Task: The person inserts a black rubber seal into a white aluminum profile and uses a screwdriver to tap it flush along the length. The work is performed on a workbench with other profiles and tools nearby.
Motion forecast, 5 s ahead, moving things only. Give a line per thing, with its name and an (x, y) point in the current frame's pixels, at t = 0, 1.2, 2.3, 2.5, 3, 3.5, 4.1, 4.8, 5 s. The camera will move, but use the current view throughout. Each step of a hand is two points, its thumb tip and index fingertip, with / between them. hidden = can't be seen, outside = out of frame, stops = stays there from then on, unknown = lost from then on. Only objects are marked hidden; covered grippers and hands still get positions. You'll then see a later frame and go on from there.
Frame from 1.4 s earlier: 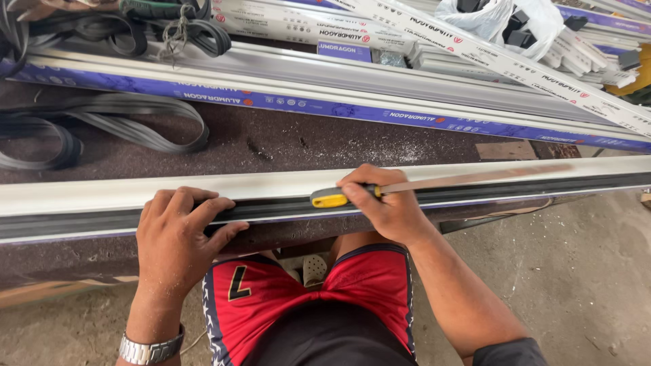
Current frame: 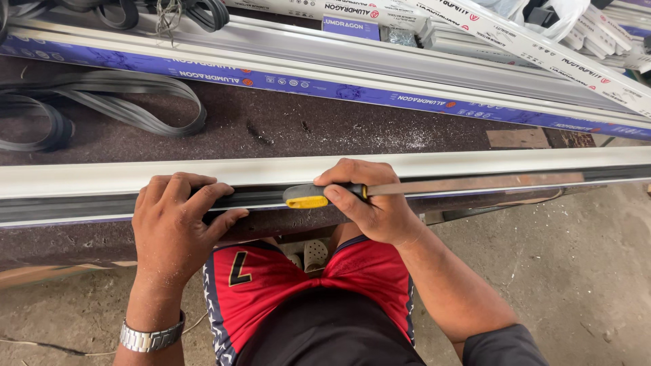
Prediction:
metal file with yellow and black handle: (432, 186) (401, 170) (413, 190) (429, 183) (416, 179) (404, 175) (381, 186) (377, 181) (349, 174)
left hand: (244, 213)/(226, 191) (242, 213)/(225, 190) (243, 214)/(224, 192) (242, 215)/(223, 193) (243, 215)/(223, 193) (244, 215)/(208, 185) (242, 219)/(204, 169) (242, 218)/(205, 166) (242, 218)/(211, 175)
right hand: (325, 191)/(318, 185) (313, 180)/(311, 188) (308, 185)/(308, 188) (311, 175)/(308, 184) (301, 177)/(298, 181) (292, 174)/(293, 180) (273, 187)/(278, 189) (263, 185)/(265, 185) (256, 188)/(261, 189)

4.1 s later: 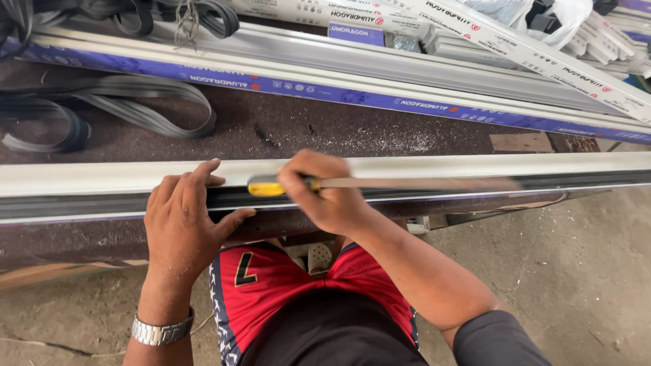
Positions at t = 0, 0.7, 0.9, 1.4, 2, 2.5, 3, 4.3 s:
metal file with yellow and black handle: (384, 183) (381, 177) (353, 171) (367, 174) (384, 170) (384, 166) (382, 155) (432, 198)
left hand: (249, 215)/(213, 166) (249, 214)/(214, 162) (249, 214)/(219, 171) (197, 223)/(174, 199) (207, 221)/(176, 201) (207, 217)/(176, 194) (206, 213)/(175, 194) (215, 226)/(189, 204)
right hand: (279, 182)/(284, 185) (270, 181)/(272, 181) (263, 184)/(268, 185) (261, 191)/(265, 191) (291, 168)/(290, 178) (286, 178)/(290, 185) (289, 169)/(294, 177) (350, 160)/(352, 142)

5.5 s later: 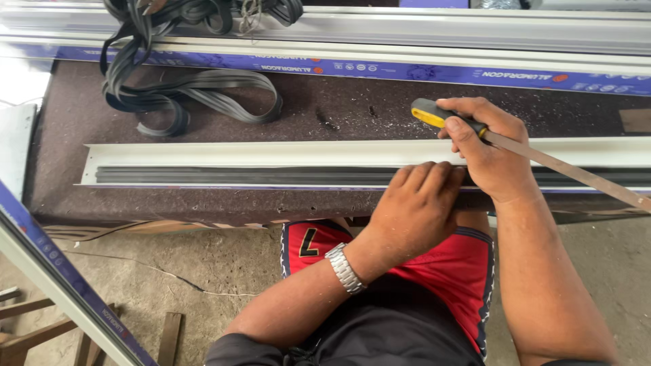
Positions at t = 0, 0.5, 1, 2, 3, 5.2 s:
metal file with yellow and black handle: (534, 156) (540, 164) (502, 153) (371, 126) (345, 162) (419, 175)
white aluminum profile: (361, 161) (361, 161) (361, 161) (346, 155) (345, 154) hidden
long black rubber seal strip: (361, 176) (361, 176) (361, 176) (346, 167) (347, 167) hidden
left hand: (451, 210)/(460, 170) (379, 204)/(375, 165) (229, 166)/(229, 171) (233, 171)/(233, 169) (235, 175)/(234, 167) unknown
right hand: (447, 119)/(441, 107) (438, 126)/(435, 108) (415, 131)/(418, 117) (307, 144)/(319, 154) (278, 176)/(269, 168) (334, 177)/(329, 171)

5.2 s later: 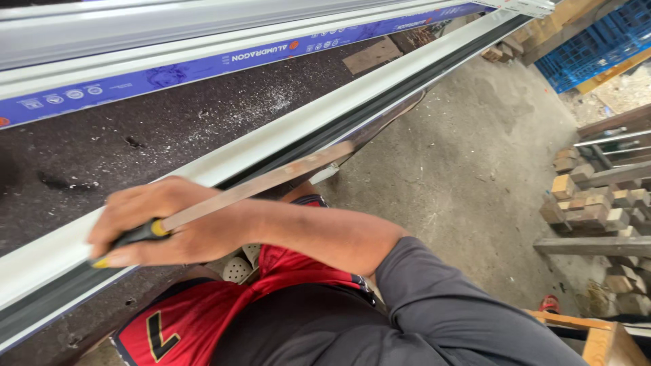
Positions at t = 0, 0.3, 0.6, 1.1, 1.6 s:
metal file with yellow and black handle: (226, 199) (323, 96) (296, 97) (321, 167) (279, 167)
white aluminum profile: hidden (266, 152) (248, 157) (190, 191) (151, 213)
long black rubber seal strip: hidden (273, 162) (257, 166) (201, 207) (164, 229)
right hand: (119, 262)/(107, 257) (231, 160)/(223, 165) (203, 175)/(201, 183) (219, 197)/(209, 179) (213, 209)/(212, 191)

